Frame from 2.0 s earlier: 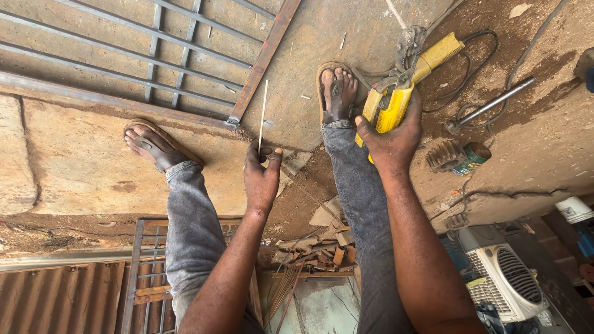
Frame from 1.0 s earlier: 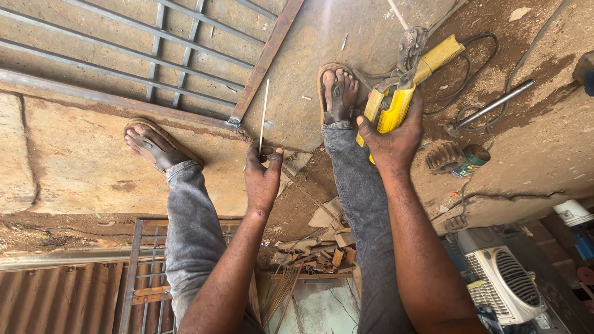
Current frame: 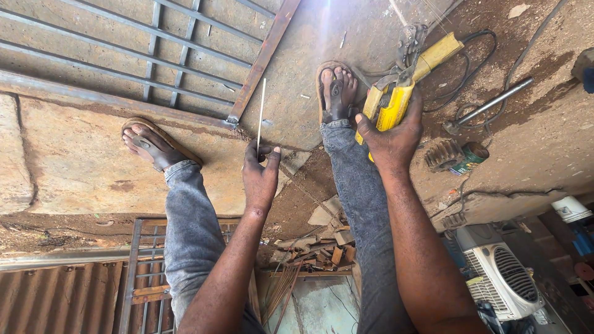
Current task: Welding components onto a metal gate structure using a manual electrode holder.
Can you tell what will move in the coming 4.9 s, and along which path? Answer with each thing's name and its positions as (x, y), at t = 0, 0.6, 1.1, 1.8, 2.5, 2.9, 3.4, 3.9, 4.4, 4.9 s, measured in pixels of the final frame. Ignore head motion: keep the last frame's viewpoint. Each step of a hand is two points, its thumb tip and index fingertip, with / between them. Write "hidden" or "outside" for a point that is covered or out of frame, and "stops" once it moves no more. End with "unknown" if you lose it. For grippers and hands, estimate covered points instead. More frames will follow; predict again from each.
yellow electrode holder: (396, 95) (394, 94) (427, 92) (516, 174) hidden hidden hidden hidden hidden hidden
spare welding rod: (260, 121) (259, 121) (259, 124) (179, 166) (201, 295) outside outside outside outside outside
left hand: (277, 151)/(258, 140) (278, 150)/(259, 139) (278, 153)/(260, 142) (195, 196)/(192, 184) (206, 309)/(208, 305) outside outside unknown
right hand: (357, 119)/(402, 81) (356, 118)/(404, 82) (377, 111)/(437, 83) (467, 169)/(531, 152) unknown

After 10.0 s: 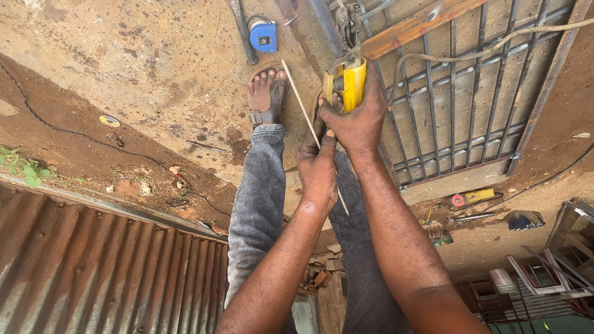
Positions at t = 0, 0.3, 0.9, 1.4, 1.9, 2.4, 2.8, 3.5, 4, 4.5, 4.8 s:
yellow electrode holder: (351, 74) (374, 80) (406, 160) (389, 162) (385, 161) stops
spare welding rod: (316, 137) (317, 133) (353, 175) (355, 183) stops
left hand: (333, 133)/(326, 114) (339, 132)/(332, 106) (367, 173)/(371, 177) (367, 180)/(366, 174) (364, 180)/(360, 172) stops
right hand: (326, 101)/(369, 58) (338, 103)/(390, 63) (375, 172)/(416, 154) (367, 172)/(395, 160) (363, 171)/(397, 153) stops

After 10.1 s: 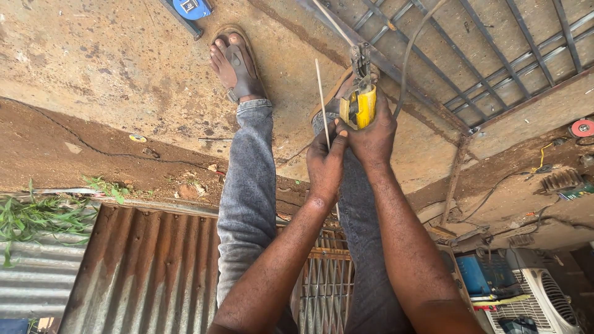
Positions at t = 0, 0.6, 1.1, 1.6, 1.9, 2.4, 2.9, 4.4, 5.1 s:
yellow electrode holder: (363, 96) (363, 94) (364, 95) (362, 96) (362, 95) (365, 95) (364, 95) (591, 196) hidden
spare welding rod: (328, 138) (327, 138) (328, 138) (328, 139) (328, 137) (329, 137) (329, 138) (166, 279) (42, 228)
left hand: (343, 132)/(342, 122) (344, 131)/(344, 121) (344, 133)/(342, 122) (343, 133)/(341, 123) (343, 132)/(341, 121) (344, 132)/(341, 122) (344, 132)/(343, 121) (144, 275)/(169, 240) (37, 218)/(50, 189)
right hand: (336, 121)/(372, 85) (336, 121)/(371, 84) (335, 120)/(372, 87) (334, 121)/(370, 85) (334, 121)/(371, 86) (335, 120)/(371, 88) (335, 120)/(369, 87) (519, 229)/outside unknown

